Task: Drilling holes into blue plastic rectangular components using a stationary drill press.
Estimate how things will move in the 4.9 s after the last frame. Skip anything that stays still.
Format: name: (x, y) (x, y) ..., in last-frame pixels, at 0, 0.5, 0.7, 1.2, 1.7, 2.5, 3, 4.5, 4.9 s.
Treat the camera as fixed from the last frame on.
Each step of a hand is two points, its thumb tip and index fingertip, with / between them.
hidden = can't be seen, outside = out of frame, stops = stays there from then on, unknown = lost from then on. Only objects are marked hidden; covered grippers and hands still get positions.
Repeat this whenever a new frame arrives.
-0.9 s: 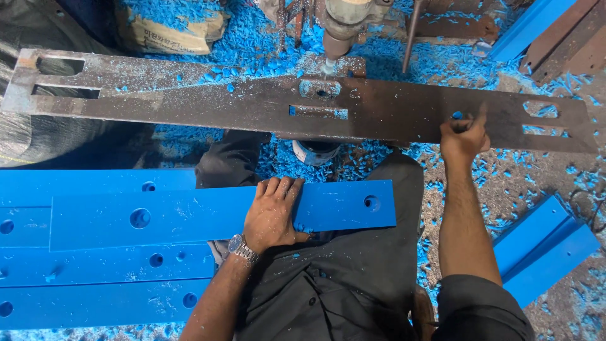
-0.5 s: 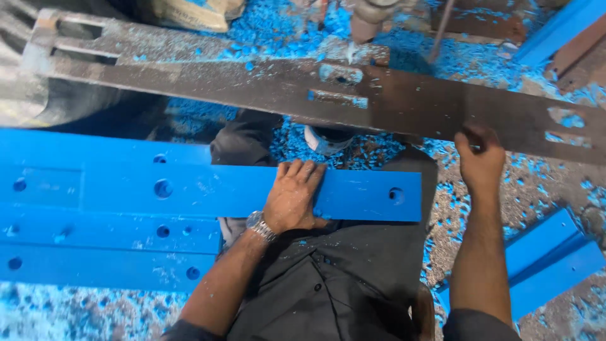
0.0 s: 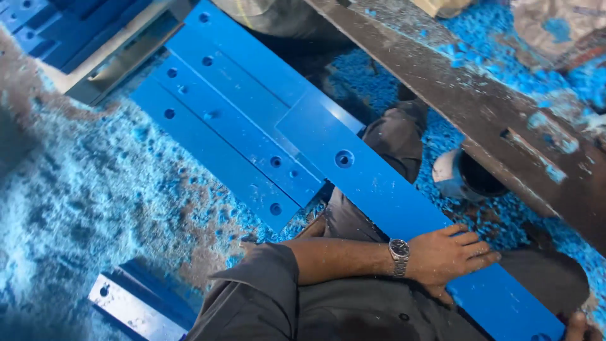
blue plastic plate with countersunk holes: (415, 224) (400, 211) (384, 200) (271, 161) (241, 141) (251, 145) hidden hidden hidden
left hand: (450, 306)/(495, 254) (295, 171)/(260, 153) (281, 184)/(269, 178) (262, 168)/(241, 159) (257, 161)/(231, 155) (274, 156)/(259, 141) outside outside outside

